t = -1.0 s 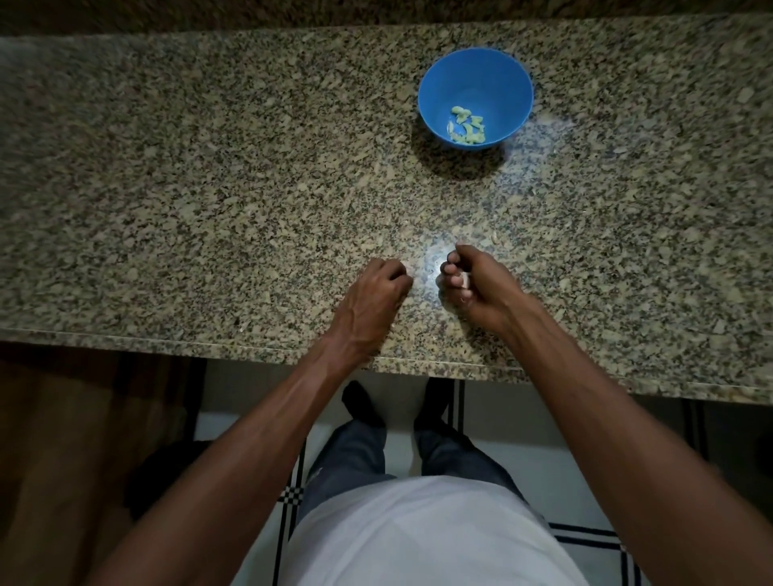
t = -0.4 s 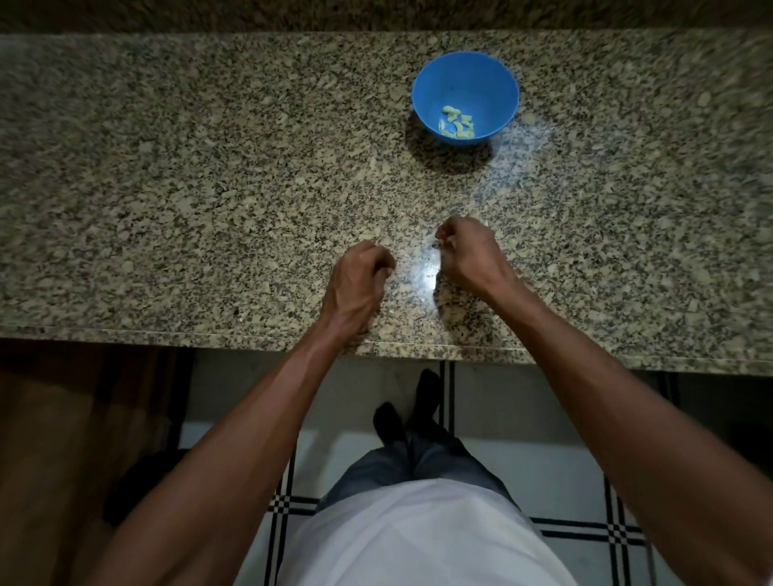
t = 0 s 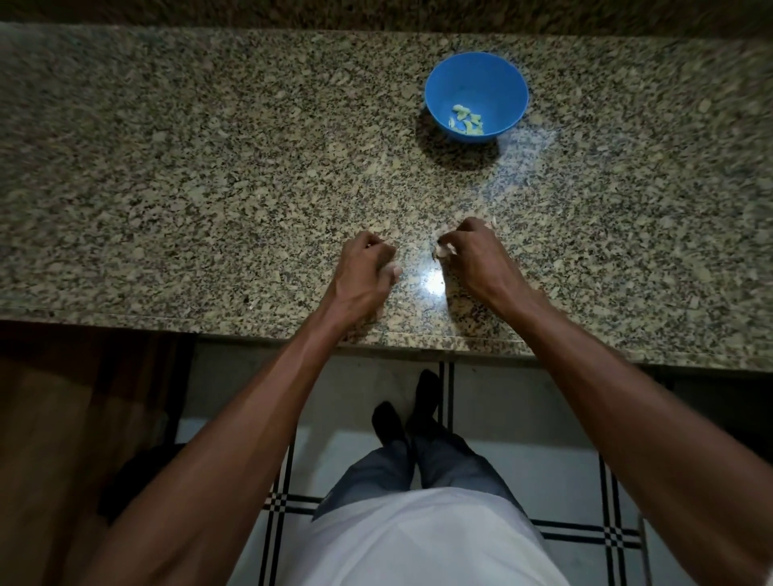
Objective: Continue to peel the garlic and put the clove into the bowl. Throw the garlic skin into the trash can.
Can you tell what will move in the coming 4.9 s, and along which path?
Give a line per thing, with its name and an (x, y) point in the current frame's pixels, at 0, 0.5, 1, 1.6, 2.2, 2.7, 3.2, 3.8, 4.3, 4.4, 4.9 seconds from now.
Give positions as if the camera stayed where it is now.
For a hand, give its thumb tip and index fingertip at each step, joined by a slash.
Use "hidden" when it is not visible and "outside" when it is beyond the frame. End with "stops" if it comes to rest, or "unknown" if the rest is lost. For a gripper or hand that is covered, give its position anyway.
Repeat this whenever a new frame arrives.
white garlic skins: (443, 251) (435, 259) (438, 252) (380, 263) (316, 275) (23, 502) (35, 584) hidden hidden hidden hidden
left hand: (393, 264)/(392, 248) (397, 300)/(401, 281) (391, 290)/(393, 256) (400, 289)/(406, 284) (296, 300)/(292, 294) (49, 531)/(48, 520) outside (141, 547)/(138, 547) (148, 523)/(164, 511) (131, 525)/(141, 512) (96, 521)/(101, 509)
right hand: (443, 256)/(441, 242) (448, 255)/(444, 268) (443, 256)/(431, 245) (436, 273)/(438, 274) (320, 278)/(312, 273) (25, 505)/(29, 498) outside/(39, 583) (149, 527)/(147, 519) (148, 526)/(160, 513) (140, 518)/(153, 501) (99, 470)/(107, 449)

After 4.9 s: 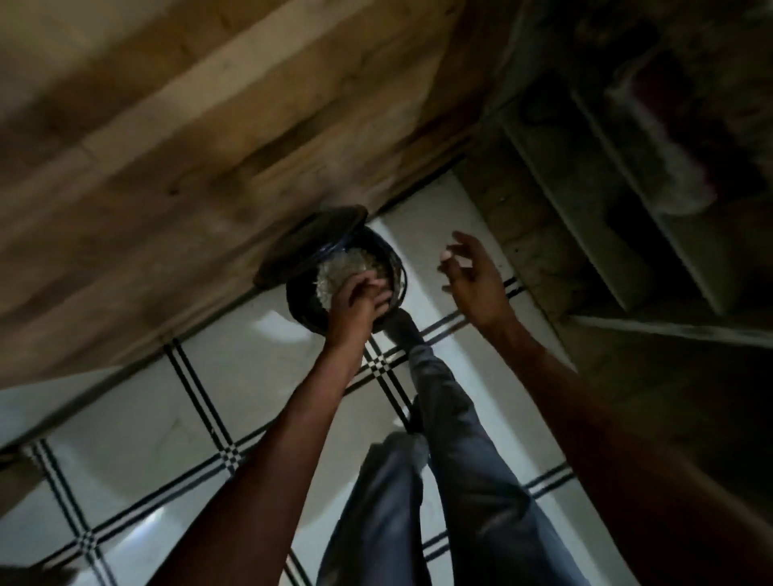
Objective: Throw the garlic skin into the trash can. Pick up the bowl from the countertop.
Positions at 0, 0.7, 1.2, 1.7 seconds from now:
left hand: (378, 288)/(380, 277) outside outside outside
right hand: (442, 254)/(451, 235) outside outside outside

